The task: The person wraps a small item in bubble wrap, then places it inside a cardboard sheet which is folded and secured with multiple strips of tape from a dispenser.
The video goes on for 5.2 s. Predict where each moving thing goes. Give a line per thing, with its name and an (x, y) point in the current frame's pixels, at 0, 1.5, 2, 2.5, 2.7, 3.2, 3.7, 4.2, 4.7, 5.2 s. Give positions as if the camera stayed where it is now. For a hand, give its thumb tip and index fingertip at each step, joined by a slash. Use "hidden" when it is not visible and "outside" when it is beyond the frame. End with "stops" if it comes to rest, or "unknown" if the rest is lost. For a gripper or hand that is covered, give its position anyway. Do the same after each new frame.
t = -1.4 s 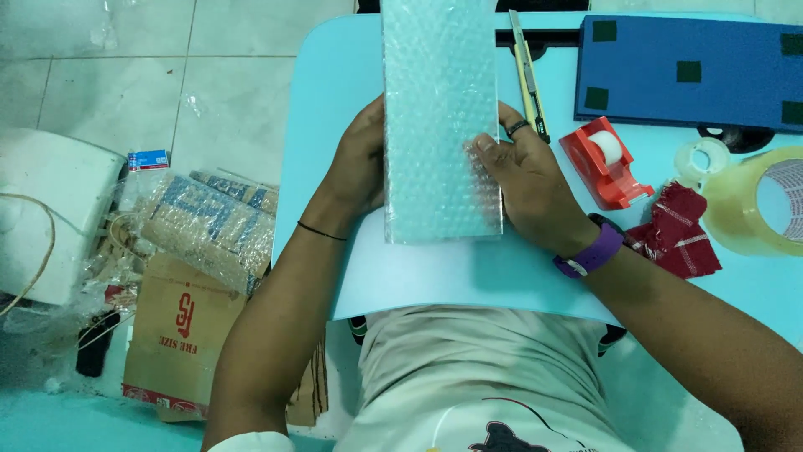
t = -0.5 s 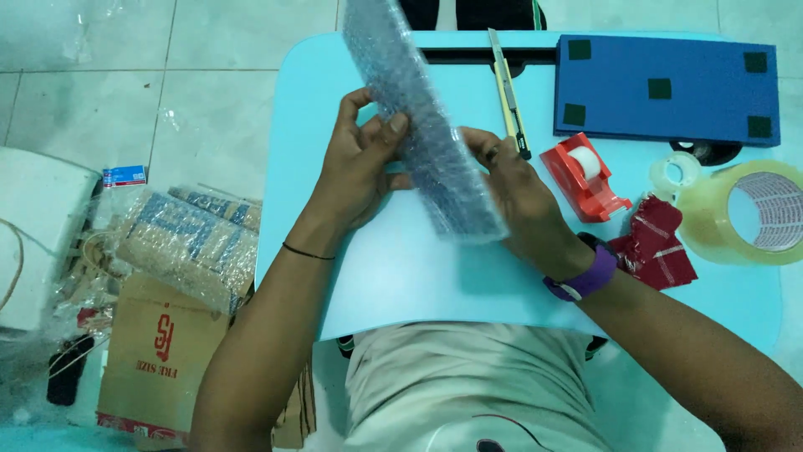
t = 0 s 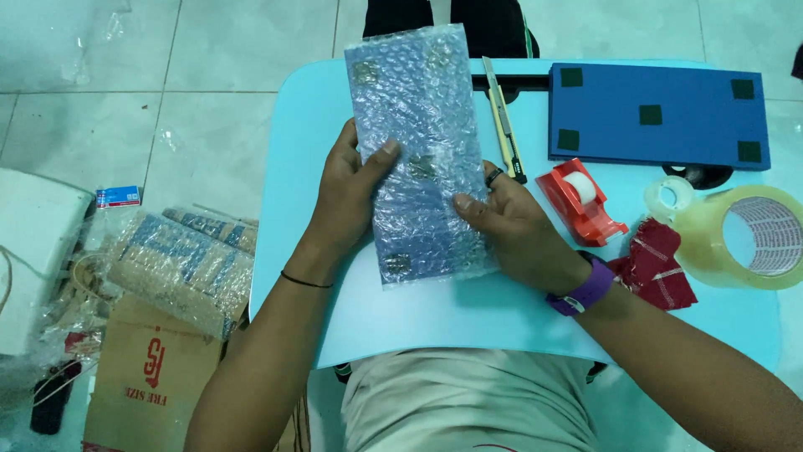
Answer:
bubble-wrapped blue panel: (419, 156) (413, 251) (413, 251) (413, 251) (413, 251) (413, 251) (413, 251) (431, 252) (414, 283) (413, 294)

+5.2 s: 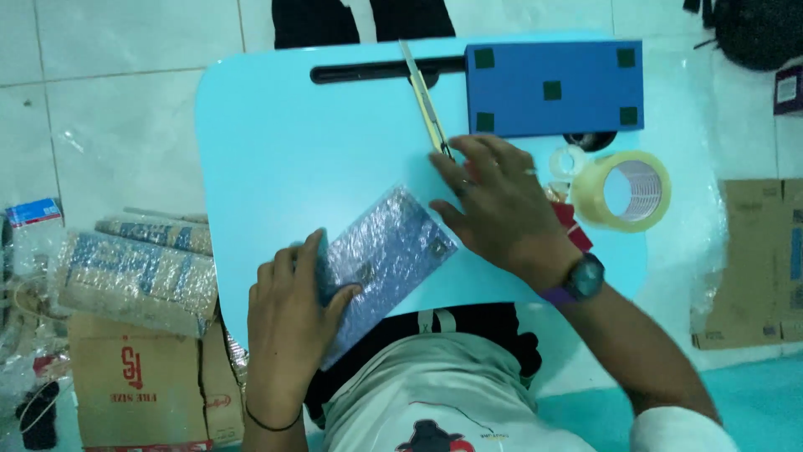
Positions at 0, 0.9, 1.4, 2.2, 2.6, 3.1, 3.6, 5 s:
bubble-wrapped blue panel: (373, 270) (334, 232) (339, 229) (346, 236) (354, 232) (354, 232) (354, 232) (372, 228)
yellow utility knife: (425, 103) (425, 102) (528, 245) (573, 245) (575, 215) (560, 228) (545, 240) (545, 240)
left hand: (356, 286)/(320, 230) (305, 257)/(286, 229) (320, 259)/(289, 230) (296, 261)/(298, 244) (305, 257)/(305, 247) (300, 254)/(307, 245) (312, 253)/(300, 231) (367, 306)/(324, 238)
right hand: (436, 200)/(440, 154) (443, 146)/(429, 139) (549, 282)/(530, 225) (568, 255)/(551, 242) (577, 245)/(576, 209) (514, 243)/(544, 205) (432, 249)/(438, 197) (401, 317)/(384, 245)

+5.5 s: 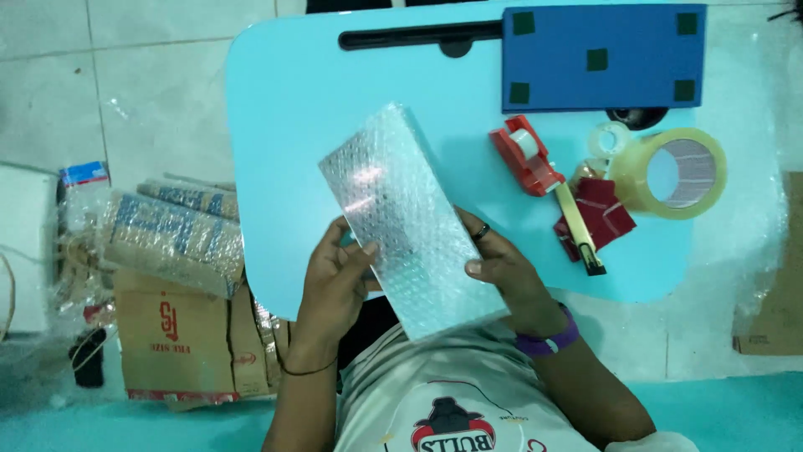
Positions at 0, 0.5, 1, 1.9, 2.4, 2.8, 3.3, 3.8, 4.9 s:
bubble-wrapped blue panel: (412, 226) (359, 196) (385, 206) (322, 297) (322, 297) (322, 297) (322, 297) (322, 297) (379, 186)
cardboard sheet with red print and red tape: (173, 336) (173, 336) (173, 336) (149, 320) (157, 330) (148, 339) (116, 295) (80, 260) (96, 131)
left hand: (367, 249)/(365, 218) (351, 246)/(326, 220) (396, 292)/(391, 256) (99, 356)/(58, 370) (99, 385)/(56, 404) (42, 405)/(24, 417) (3, 422)/outside (148, 339)/(134, 343) outside
right hand: (458, 259)/(443, 201) (468, 234)/(474, 190) (448, 241)/(457, 205) (152, 350)/(159, 333) (162, 358)/(154, 346) (204, 359)/(142, 358) (144, 289)/(52, 317) (21, 254)/outside (389, 246)/(363, 150)

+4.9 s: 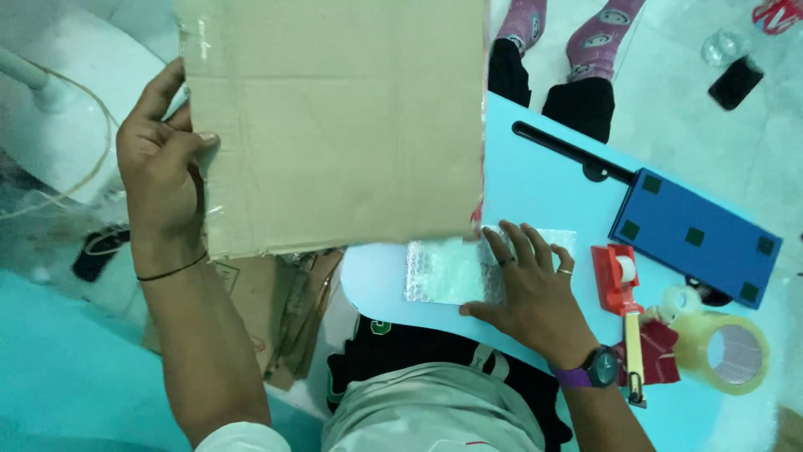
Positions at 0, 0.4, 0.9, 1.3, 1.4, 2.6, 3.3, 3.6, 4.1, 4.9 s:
bubble-wrapped blue panel: (483, 266) (483, 293) (478, 311) (514, 409) (533, 416) (604, 348) (657, 371) (640, 363) (624, 343) (486, 256)
cardboard sheet with red print and red tape: (336, 113) (383, 144) (429, 152) (461, 223) (471, 232) (477, 239) (497, 255) (482, 260) (442, 211) (505, 258)
left hand: (211, 141)/(190, 65) (277, 147)/(266, 85) (342, 127)/(358, 78) (420, 143)/(457, 121) (435, 148)/(472, 131) (517, 346)/(537, 315) (469, 224)/(470, 178) (454, 192)/(441, 168) (379, 242)/(345, 182) (442, 283)/(411, 210)
right hand: (460, 315)/(486, 233) (477, 341)/(470, 263) (472, 366)/(469, 277) (554, 364)/(546, 344) (573, 374)/(563, 357) (513, 371)/(504, 371) (682, 398)/(696, 378) (662, 388)/(675, 361) (644, 365)/(669, 330) (523, 273)/(521, 245)

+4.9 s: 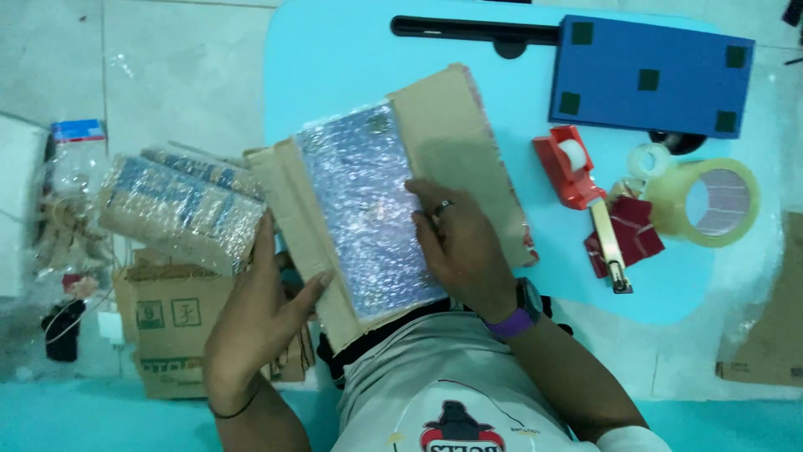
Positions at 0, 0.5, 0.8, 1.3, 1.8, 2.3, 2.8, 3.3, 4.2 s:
bubble-wrapped blue panel: (373, 211) (375, 206) (379, 206) (372, 206) (377, 203) (383, 198) (375, 202) (363, 208) (367, 208)
cardboard sheet with red print and red tape: (395, 203) (409, 190) (408, 193) (413, 188) (412, 186) (413, 186) (383, 201) (386, 203) (374, 207)
left hand: (327, 272)/(266, 200) (345, 259)/(293, 194) (339, 249)/(296, 188) (336, 246)/(314, 193) (369, 237)/(331, 184) (367, 235)/(330, 183) (366, 234)/(331, 182) (368, 235)/(336, 185) (344, 242)/(311, 180)
right hand: (416, 215)/(405, 180) (403, 230)/(402, 196) (411, 227)/(404, 200) (386, 238)/(378, 211) (390, 237)/(382, 207) (479, 217)/(504, 171) (433, 270)/(448, 197) (409, 252)/(403, 207) (434, 253)/(443, 201)

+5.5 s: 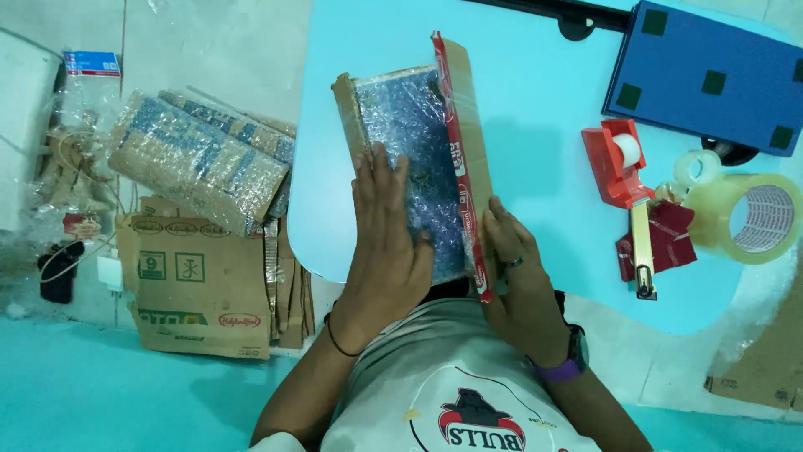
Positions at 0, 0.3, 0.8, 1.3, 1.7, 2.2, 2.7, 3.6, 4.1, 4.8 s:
bubble-wrapped blue panel: (414, 173) (421, 167) (426, 159) (415, 157) (438, 156) (453, 150) (432, 150) (419, 164) (418, 162) (428, 208)
cardboard sheet with red print and red tape: (439, 173) (468, 158) (477, 145) (466, 143) (472, 142) (468, 143) (437, 157) (428, 158) (430, 158) (435, 207)
left hand: (421, 227)/(407, 159) (461, 221)/(440, 161) (440, 234)/(398, 156) (437, 236)/(385, 162) (461, 230)/(424, 156) (480, 219)/(444, 150) (467, 222)/(446, 151) (402, 203)/(367, 136) (362, 186)/(375, 180) (389, 154)/(384, 155)
right hand: (479, 266)/(486, 213) (540, 242)/(548, 210) (508, 236)/(526, 198) (510, 222)/(536, 185) (555, 217)/(546, 228) (544, 226)/(545, 208) (522, 258)/(507, 193) (449, 213)/(455, 159) (450, 210)/(447, 145) (434, 261)/(460, 214)

